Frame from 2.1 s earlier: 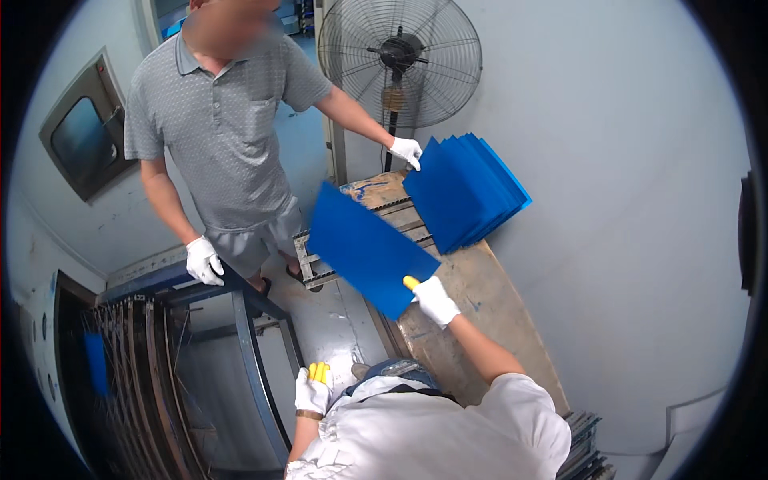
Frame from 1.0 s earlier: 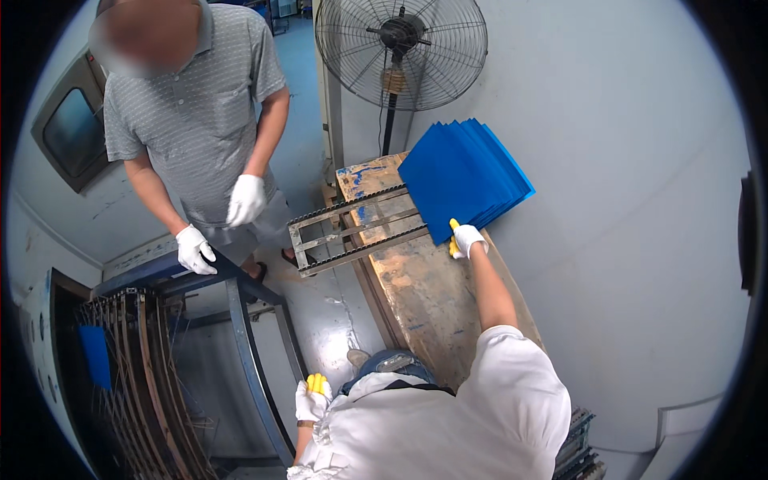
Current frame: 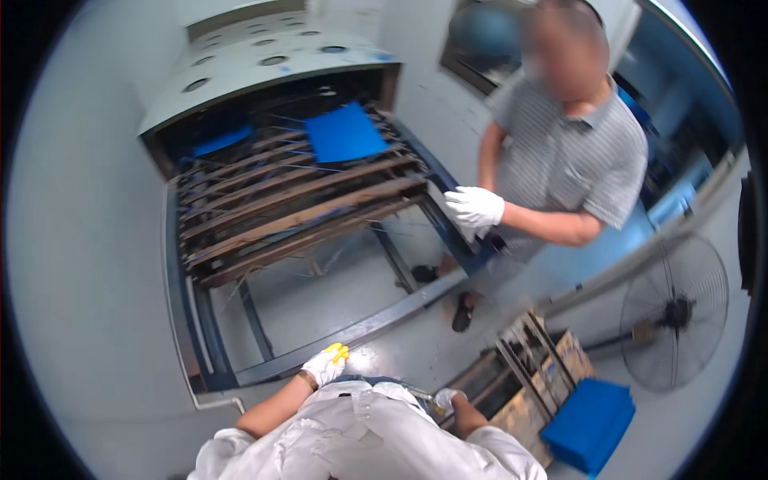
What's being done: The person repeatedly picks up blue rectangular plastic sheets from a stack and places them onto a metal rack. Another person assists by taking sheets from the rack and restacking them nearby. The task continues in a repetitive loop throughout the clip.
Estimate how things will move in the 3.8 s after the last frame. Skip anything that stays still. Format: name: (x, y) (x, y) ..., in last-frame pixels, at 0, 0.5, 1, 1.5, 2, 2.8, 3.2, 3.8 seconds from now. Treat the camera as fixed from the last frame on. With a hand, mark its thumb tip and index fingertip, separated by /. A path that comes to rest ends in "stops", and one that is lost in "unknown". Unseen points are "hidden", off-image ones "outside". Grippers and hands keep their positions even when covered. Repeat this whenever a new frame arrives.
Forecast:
left hand: (329, 348)/(335, 345) (335, 342)/(347, 346) (345, 347)/(354, 351) (313, 346)/(320, 345) (397, 352)/(404, 362) (279, 329)/(282, 342) (252, 322)/(258, 324) (255, 285)/(259, 293)
right hand: (437, 407)/(436, 408) (401, 353)/(403, 355) (427, 370)/(427, 370) (251, 394)/(251, 383) (455, 387)/(458, 389) (309, 330)/(314, 329) (219, 297)/(228, 295) (251, 248)/(255, 252)

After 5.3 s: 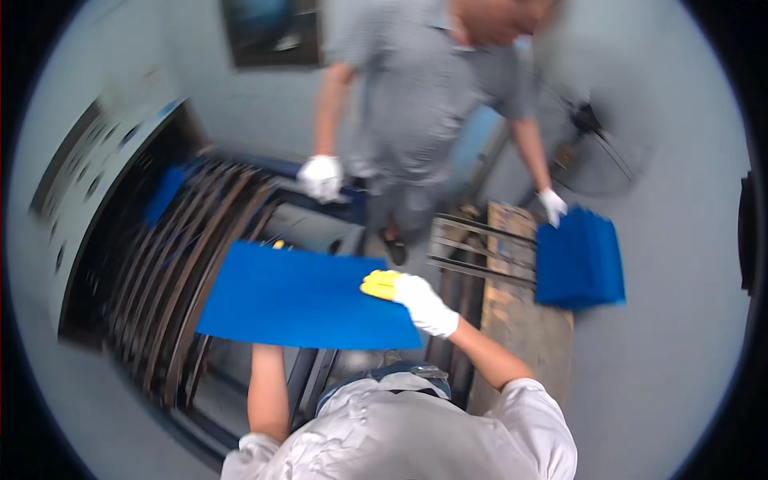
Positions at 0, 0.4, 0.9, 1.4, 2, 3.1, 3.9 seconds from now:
blue rectangular sheet: (306, 298) (479, 274) (565, 246) (565, 250) (569, 262) stops
left hand: (243, 270)/(264, 254) (368, 325)/(379, 331) (364, 339)/(375, 342) (368, 343)/(379, 345) (379, 341)/(384, 340) (288, 396)/(292, 389) (251, 384)/(260, 381)
right hand: (389, 303)/(370, 291) (498, 314)/(496, 318) (564, 274)/(565, 273) (562, 282)/(560, 281) (462, 308)/(460, 318) (323, 342)/(328, 334) (291, 354)/(299, 350)

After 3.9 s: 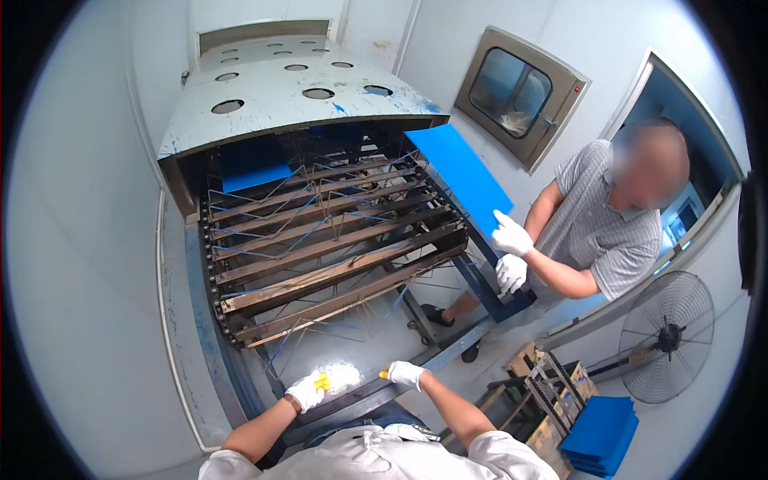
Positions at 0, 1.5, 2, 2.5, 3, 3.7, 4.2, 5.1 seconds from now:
blue rectangular sheet: (254, 166) (344, 200) (401, 319) (521, 373) (536, 389) (564, 391) (554, 387) (593, 420)
left hand: (319, 374)/(327, 377) (314, 360)/(324, 359) (357, 279)/(376, 270) (471, 311)/(485, 318) (420, 394)/(426, 404) (416, 392)/(423, 397) (407, 400)/(415, 406) (411, 399)/(418, 405)
right hand: (380, 378)/(384, 378) (397, 247)/(401, 248) (462, 367)/(456, 351) (526, 419)/(530, 397) (525, 427)/(522, 423) (541, 426)/(536, 428) (536, 420)/(531, 421) (577, 443)/(578, 443)

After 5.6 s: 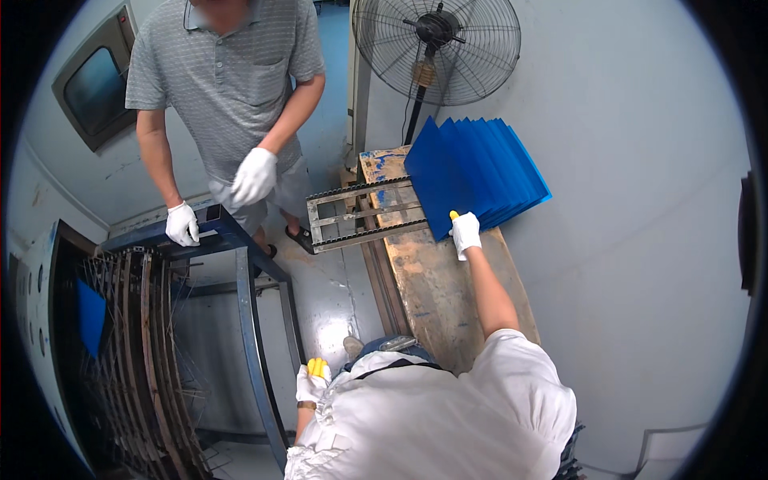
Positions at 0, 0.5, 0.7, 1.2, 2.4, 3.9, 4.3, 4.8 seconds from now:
blue rectangular sheet: (434, 178) (449, 186) (449, 186) (449, 186) (449, 186) hidden hidden hidden
blue rectangular sheet: (91, 316) (91, 316) (91, 316) (91, 316) (86, 319) (438, 175) (423, 185) (440, 188)
left hand: (301, 365)/(310, 362) (310, 366)/(314, 361) (294, 371)/(300, 368) (265, 412)/(266, 405) (211, 440)/(214, 434) (278, 317)/(289, 315) (256, 394)/(260, 388) (290, 360)/(295, 359)
right hand: (452, 218)/(450, 221) (374, 287)/(379, 297) (338, 295)/(345, 304) (284, 338)/(291, 345) (107, 327)/(107, 320) (432, 216)/(437, 218) (443, 227)/(441, 229) (356, 283)/(359, 294)

